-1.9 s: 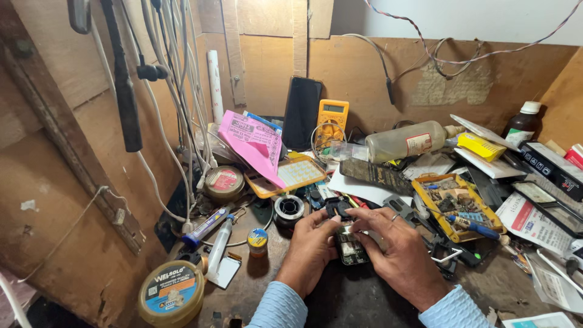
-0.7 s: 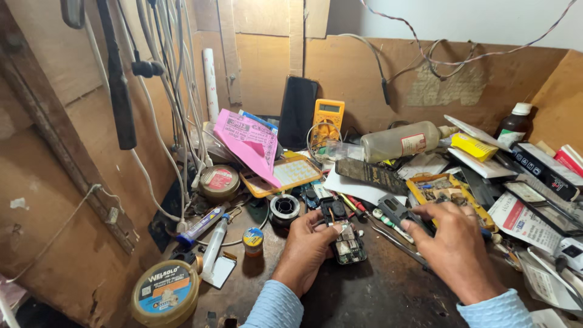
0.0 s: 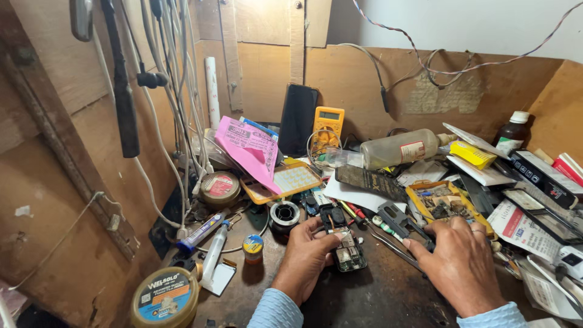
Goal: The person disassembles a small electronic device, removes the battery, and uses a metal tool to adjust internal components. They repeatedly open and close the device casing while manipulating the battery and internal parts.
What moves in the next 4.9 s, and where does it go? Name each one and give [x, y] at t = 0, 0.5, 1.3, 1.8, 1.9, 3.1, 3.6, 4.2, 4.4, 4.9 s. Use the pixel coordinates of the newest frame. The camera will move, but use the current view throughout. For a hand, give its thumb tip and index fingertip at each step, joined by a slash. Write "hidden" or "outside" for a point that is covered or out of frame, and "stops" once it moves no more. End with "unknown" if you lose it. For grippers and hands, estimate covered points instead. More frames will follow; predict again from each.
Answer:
dark grey phone back casing: [405, 227] [405, 227] [400, 224] [395, 212] [384, 214] [343, 228] [343, 227] [345, 232] stops
left hand: [341, 235]/[340, 218] [344, 241]/[341, 220] [343, 241]/[340, 220] [344, 241]/[340, 220] [343, 241]/[339, 219] [339, 235]/[340, 218] [333, 235]/[341, 216] [326, 223]/[338, 216] [325, 224]/[337, 216] [322, 221]/[332, 204]
right hand: [409, 245]/[430, 230] [405, 248]/[428, 234] [395, 243]/[429, 232] [388, 233]/[418, 222] [376, 233]/[402, 227] [335, 250]/[356, 233] [334, 248]/[361, 230] [337, 252]/[364, 227] [338, 252]/[362, 219] [335, 251]/[348, 216]

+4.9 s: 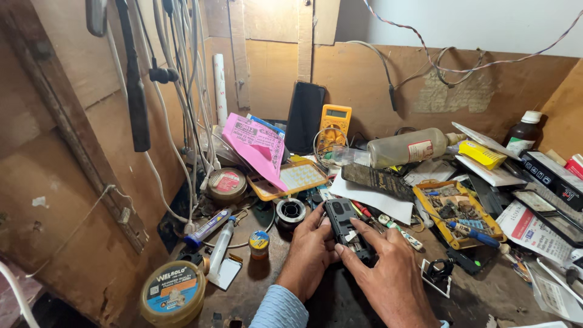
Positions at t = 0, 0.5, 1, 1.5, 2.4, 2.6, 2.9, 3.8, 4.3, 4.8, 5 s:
left hand: [328, 219]/[338, 203] [328, 219]/[337, 202] [329, 214]/[338, 202] [326, 215]/[338, 202] [343, 226]/[336, 204] [341, 227]/[335, 203] [334, 219]/[338, 204] stops
right hand: [340, 249]/[354, 215] [338, 251]/[354, 216] [350, 266]/[357, 237] [349, 265]/[357, 237] [347, 264]/[362, 228] [349, 258]/[367, 230] [367, 240]/[367, 226] [360, 243]/[355, 229] [358, 241]/[355, 227] [363, 245]/[348, 224] [361, 243]/[345, 221]

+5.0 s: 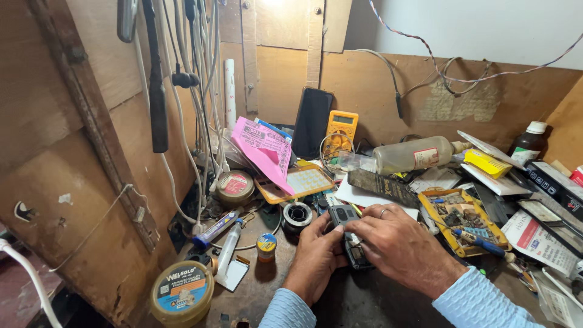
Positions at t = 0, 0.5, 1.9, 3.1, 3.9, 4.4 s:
black keypad phone: [350, 238] [351, 239] [359, 245] [361, 243] [359, 234] [364, 236]
dark grey phone back casing: [350, 236] [351, 237] [359, 243] [361, 241] [359, 232] [364, 239]
left hand: [341, 225]/[350, 212] [345, 228]/[350, 214] [354, 214]/[355, 209] [354, 215]/[350, 209] [348, 238]/[348, 224] [347, 237]/[349, 228]
right hand: [365, 249]/[350, 227] [362, 242]/[347, 224] [365, 219]/[360, 221] [363, 214]/[363, 215] [365, 242]/[366, 228] [371, 247]/[376, 226]

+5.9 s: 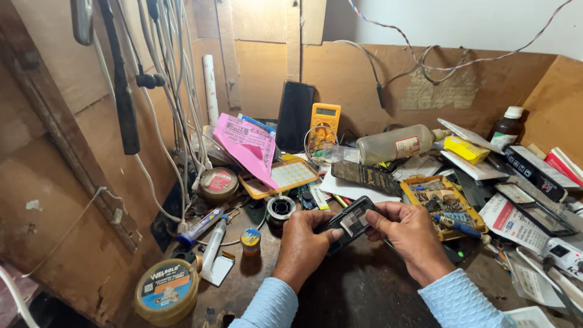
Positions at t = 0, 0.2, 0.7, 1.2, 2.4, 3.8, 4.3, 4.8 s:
black keypad phone: [348, 225] [345, 225] [354, 216] [340, 224] [347, 221] [360, 244] [363, 247] [345, 233]
left hand: [341, 233]/[335, 216] [341, 230]/[334, 214] [335, 227]/[338, 207] [313, 208]/[315, 201] [341, 202]/[340, 198] [351, 251]/[355, 236] [357, 252]/[345, 221] [332, 242]/[332, 226]
right hand: [367, 214]/[362, 213] [366, 213]/[358, 209] [372, 226]/[373, 211] [366, 256]/[347, 232] [355, 206]/[350, 199] [373, 252]/[372, 239] [377, 254]/[379, 240] [369, 252]/[377, 228]

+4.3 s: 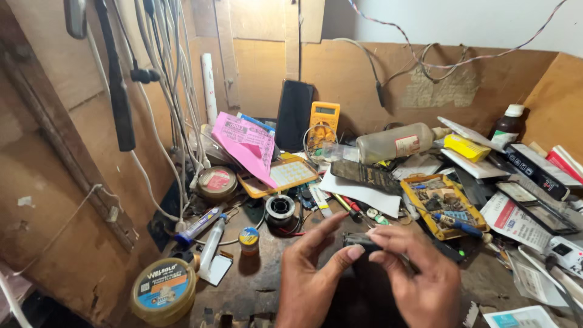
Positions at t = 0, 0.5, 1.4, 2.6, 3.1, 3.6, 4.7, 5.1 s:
black keypad phone: [363, 246] [344, 232] [347, 235] [346, 234] [347, 241] [332, 257] [336, 230] [329, 229]
left hand: [357, 250]/[344, 220] [332, 241]/[332, 226] [333, 227]/[326, 211] [332, 235]/[330, 233] [323, 251]/[329, 243] [311, 226]/[313, 237] [329, 202]/[327, 192] [325, 205]/[318, 195]
right hand: [377, 253]/[378, 239] [369, 250]/[377, 227] [346, 227]/[350, 216] [345, 242]/[348, 226] [350, 248]/[347, 236] [356, 250]/[347, 236] [351, 229]/[350, 226] [337, 224]/[342, 226]

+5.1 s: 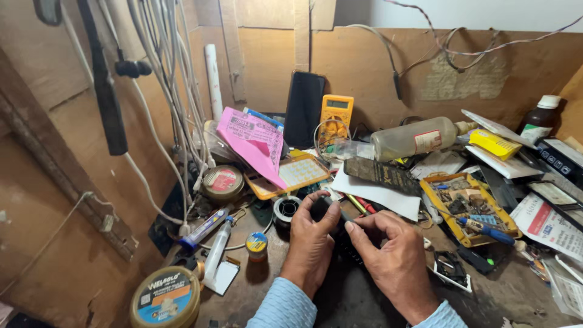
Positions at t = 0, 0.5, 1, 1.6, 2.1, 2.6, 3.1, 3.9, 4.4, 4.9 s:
right hand: [350, 226]/[356, 228] [384, 215]/[364, 216] [351, 226]/[357, 223] [355, 228]/[360, 219] [367, 225]/[364, 213] [369, 229]/[370, 225] [366, 231]/[375, 227] [386, 191]/[391, 195] [385, 194]/[390, 191] [389, 203]/[391, 210]

